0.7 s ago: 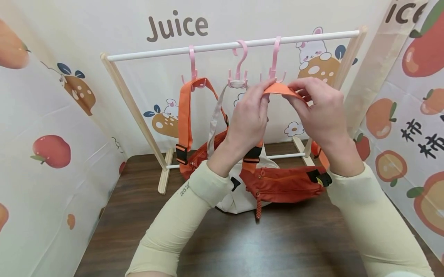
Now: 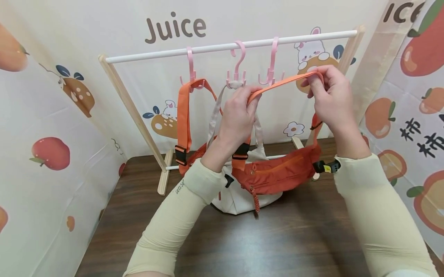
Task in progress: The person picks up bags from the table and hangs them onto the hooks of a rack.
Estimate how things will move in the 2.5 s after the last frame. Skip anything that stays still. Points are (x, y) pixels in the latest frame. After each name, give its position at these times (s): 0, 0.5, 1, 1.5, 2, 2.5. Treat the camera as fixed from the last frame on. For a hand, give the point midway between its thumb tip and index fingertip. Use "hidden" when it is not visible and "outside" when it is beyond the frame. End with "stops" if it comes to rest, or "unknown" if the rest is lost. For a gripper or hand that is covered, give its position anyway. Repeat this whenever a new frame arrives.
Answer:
red-orange waist bag with orange strap: (277, 174) (272, 159) (271, 156) (271, 159) (269, 162) (269, 164)
left hand: (263, 91) (256, 87) (253, 87) (253, 90) (250, 97) (245, 105)
right hand: (309, 73) (302, 59) (295, 58) (294, 64) (294, 72) (293, 81)

